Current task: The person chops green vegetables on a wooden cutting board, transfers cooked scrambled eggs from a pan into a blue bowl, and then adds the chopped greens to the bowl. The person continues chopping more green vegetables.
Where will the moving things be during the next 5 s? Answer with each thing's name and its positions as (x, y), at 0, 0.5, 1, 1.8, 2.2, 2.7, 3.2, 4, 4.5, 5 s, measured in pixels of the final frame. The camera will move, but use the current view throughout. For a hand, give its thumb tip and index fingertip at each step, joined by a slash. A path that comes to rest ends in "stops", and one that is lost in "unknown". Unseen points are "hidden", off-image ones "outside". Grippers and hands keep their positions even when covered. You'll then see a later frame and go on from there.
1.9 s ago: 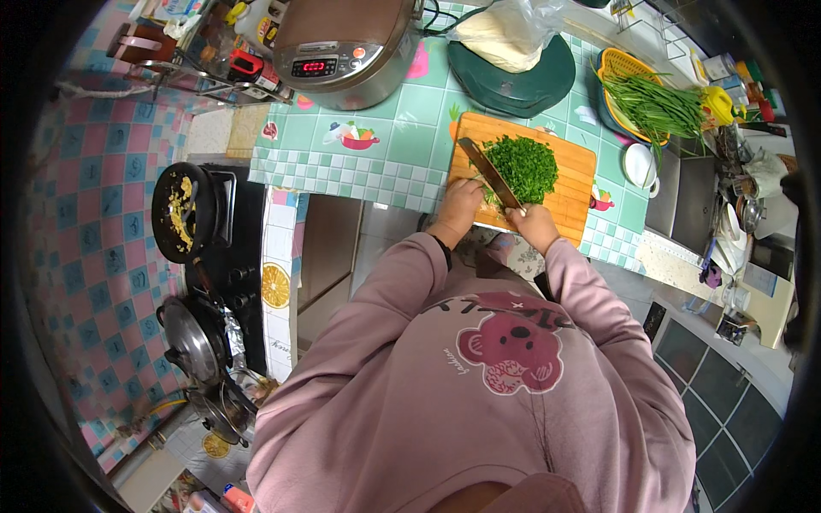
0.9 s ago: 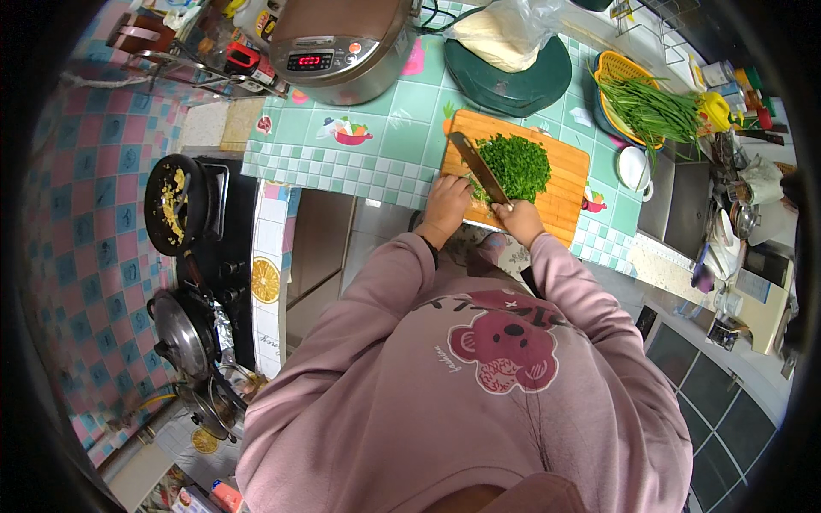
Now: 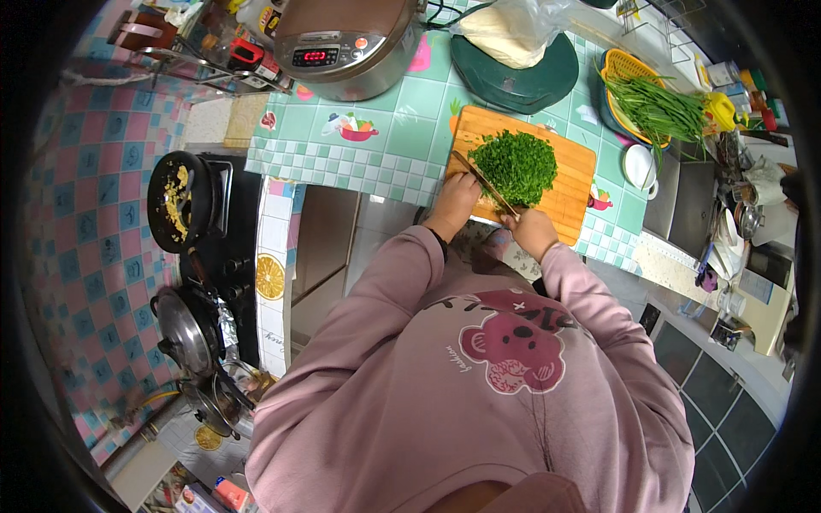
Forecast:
cleaver with pale handle: (486, 185) (491, 177) (490, 174) (480, 176) (501, 160) (484, 182) (486, 171) (474, 183) (495, 172) (479, 159)
left hand: (473, 195)/(475, 191) (478, 191)/(479, 189) (473, 194)/(476, 188) (474, 193)/(474, 191) (476, 191)/(480, 181) (467, 191)/(464, 188) (466, 189)/(467, 187) (465, 186)/(464, 181) (471, 180)/(468, 176) (468, 187)/(465, 184)
right hand: (502, 217)/(516, 224) (506, 215)/(519, 223) (501, 211)/(515, 220) (493, 207)/(506, 216) (510, 203)/(520, 215) (499, 217)/(511, 218) (499, 210)/(510, 215) (491, 215)/(505, 223) (508, 213)/(521, 221) (492, 194)/(503, 208)

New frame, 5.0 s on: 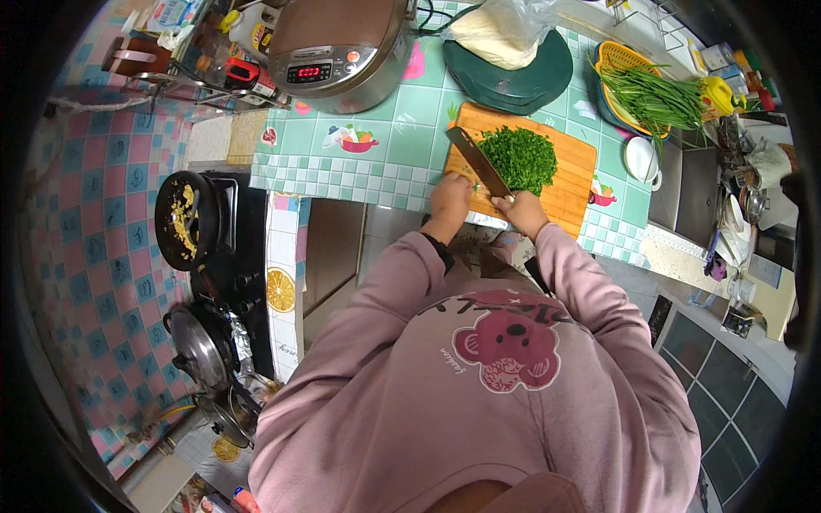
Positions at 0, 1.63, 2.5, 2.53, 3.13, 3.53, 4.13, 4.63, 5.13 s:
cleaver with pale handle: (480, 163) (527, 185) (530, 158) (528, 158) (532, 170) (539, 169) stops
left hand: (471, 191)/(468, 188) (487, 170)/(488, 163) (494, 170)/(503, 150) (494, 170)/(503, 150) (500, 153)/(507, 146) (533, 168)/(547, 144) (639, 241)/(655, 231) (664, 242)/(678, 232) (683, 219)/(693, 209)
right hand: (495, 197)/(507, 210) (543, 221)/(553, 223) (553, 201)/(561, 191) (551, 201)/(558, 190) (556, 228)/(564, 210) (600, 254)/(621, 234) (653, 350)/(661, 346) (660, 350)/(666, 346) (693, 322)/(697, 319)

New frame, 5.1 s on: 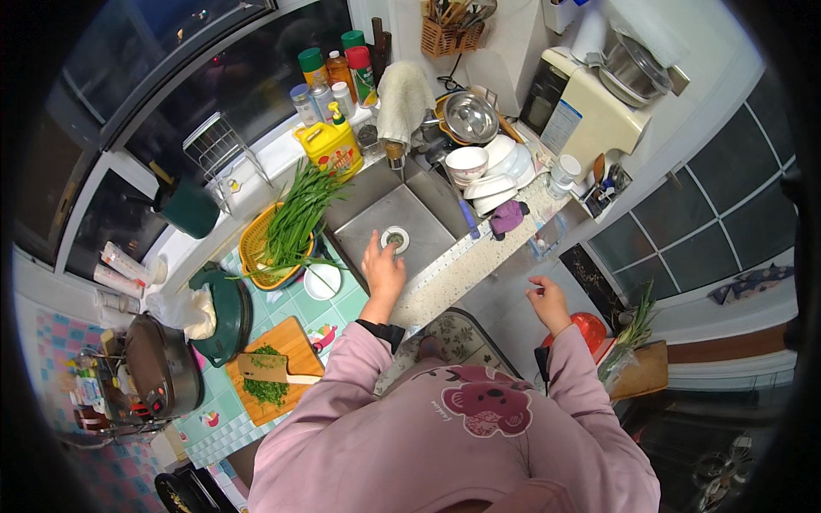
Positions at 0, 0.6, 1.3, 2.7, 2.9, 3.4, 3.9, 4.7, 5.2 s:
yellow colander of long green chives: (280, 240) (280, 240) (280, 240) (280, 240) (280, 240) (280, 240) (280, 240) (279, 247) (268, 255)
blue square bowl: (285, 281) (285, 281) (285, 281) (285, 281) (285, 281) (285, 281) (285, 281) (284, 262) (269, 268)
left hand: (399, 263)/(395, 246) (396, 248)/(388, 238) (411, 267)/(393, 251) (377, 295)/(358, 284) (358, 312)/(337, 302) (299, 317)/(283, 311) (281, 296)/(274, 295) (278, 290)/(276, 298) (266, 305)/(267, 309)
right hand: (526, 292)/(531, 281) (527, 227)/(527, 221) (517, 198)/(513, 195) (493, 213)/(487, 209) (466, 225)/(459, 219) (388, 255)/(383, 249) (332, 253)/(336, 250) (324, 240)/(333, 231) (311, 234)/(317, 225)

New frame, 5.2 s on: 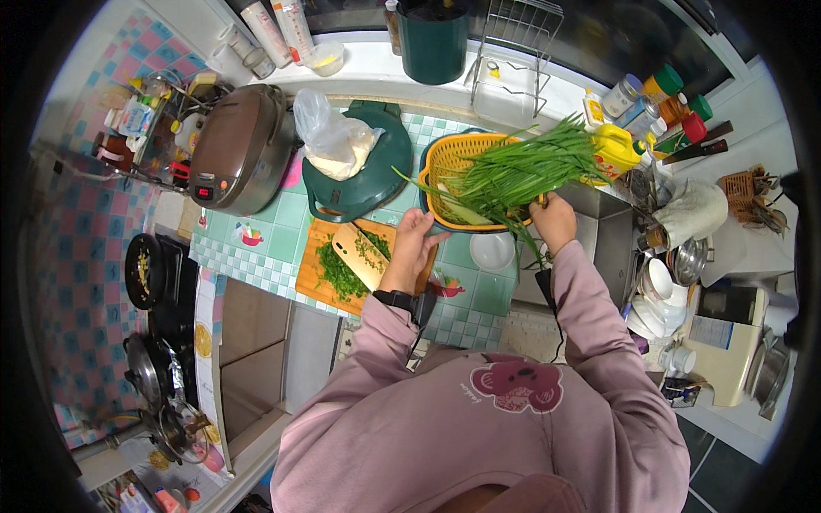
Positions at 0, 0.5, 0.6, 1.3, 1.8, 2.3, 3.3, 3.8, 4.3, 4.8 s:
yellow colander of long green chives: (485, 181) (535, 205) (551, 213) (692, 261) (678, 296) (676, 311) (661, 304) (568, 258) (511, 175) (520, 169)
blue square bowl: (471, 190) (510, 201) (524, 205) (539, 219) (576, 226) (608, 233) (563, 207) (406, 217) (275, 278) (254, 275)
left hand: (429, 213)/(426, 218) (464, 229)/(458, 233) (474, 232)/(467, 236) (481, 240)/(472, 241) (525, 235)/(521, 233) (568, 239)/(567, 242) (512, 220)/(513, 213) (379, 280)/(379, 279) (278, 334)/(276, 327) (256, 324)/(255, 320)
right hand: (533, 204)/(542, 200) (586, 231)/(585, 236) (597, 243)/(593, 246) (703, 315)/(700, 317) (685, 345)/(681, 351) (678, 356)/(675, 361) (666, 351)/(668, 349) (601, 298)/(601, 296) (535, 206)/(534, 207) (545, 207)/(543, 205)

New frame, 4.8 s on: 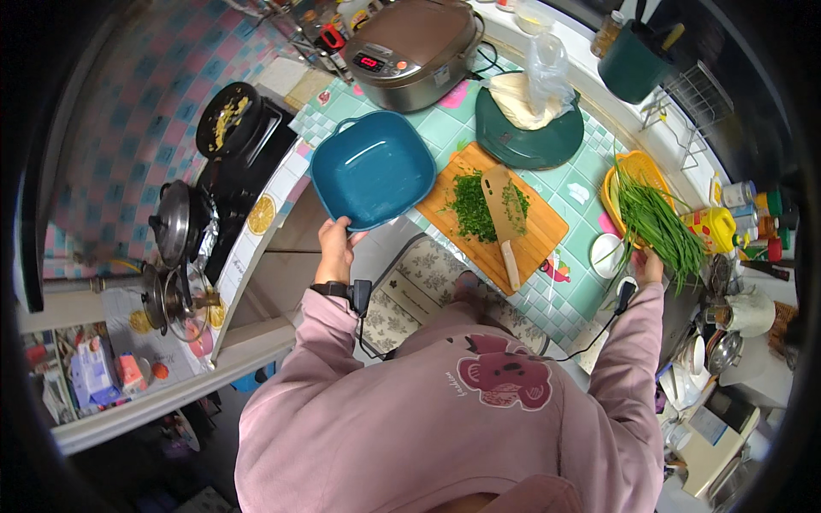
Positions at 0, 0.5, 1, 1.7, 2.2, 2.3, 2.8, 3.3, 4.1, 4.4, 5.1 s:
cleaver with pale handle: (504, 213) (504, 213) (510, 210) (540, 232) (543, 237) (543, 238) (541, 249) (525, 225) hidden hidden hidden
wooden cutting board: (491, 218) (491, 218) (491, 218) (488, 214) (489, 215) (489, 216) (485, 230) (492, 228) (371, 180) hidden hidden
blue square bowl: (372, 169) (370, 181) (381, 159) (231, 163) stops
left hand: (348, 219)/(348, 215) (343, 218)/(344, 217) (347, 172)/(349, 171) (405, 195)/(405, 177) (446, 209)/(434, 182) (446, 211)/(433, 183) (440, 239)/(433, 208) (281, 173)/(269, 154) (229, 168)/(236, 164) (235, 173)/(242, 176) (239, 172)/(243, 175)
right hand: (646, 246)/(644, 243) (563, 264)/(572, 249) (512, 255)/(523, 247) (529, 280)/(534, 267) (522, 279)/(532, 262) (521, 278)/(531, 261) (528, 290)/(537, 275) (527, 266)/(536, 257) (255, 114)/(246, 103) (258, 114)/(250, 114) (236, 106)/(235, 108)

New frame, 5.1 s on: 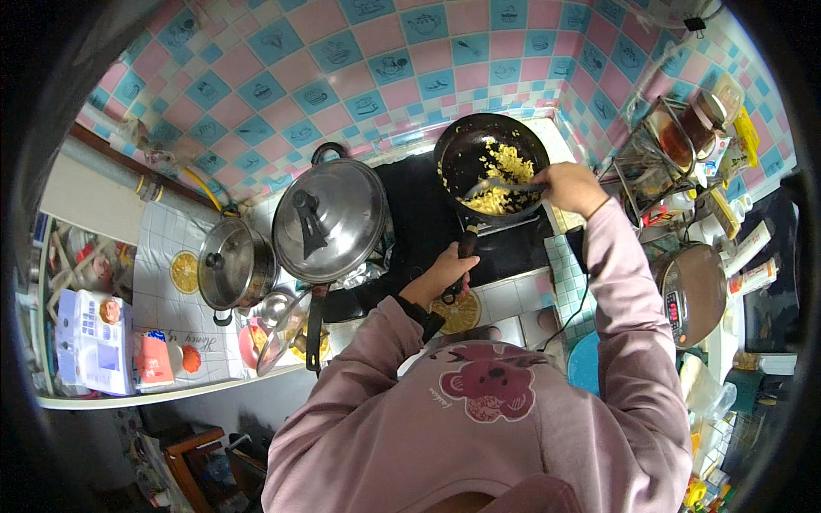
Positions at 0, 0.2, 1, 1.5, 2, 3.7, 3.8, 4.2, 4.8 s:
grey spatula: (504, 186) (510, 149) (486, 179) (514, 187) (512, 162) (503, 185) (512, 189) (518, 183) (485, 179)
scrambled eggs: (499, 180) (496, 182) (498, 181) (498, 183) (501, 185) (501, 195) stops
right hand: (545, 192)/(534, 184) (526, 170)/(524, 162) (519, 194)/(514, 183) (541, 188)/(527, 178) (534, 188)/(535, 186) (538, 190)/(526, 183) (544, 193)/(529, 185) (543, 196)/(537, 191) (523, 197)/(513, 189)

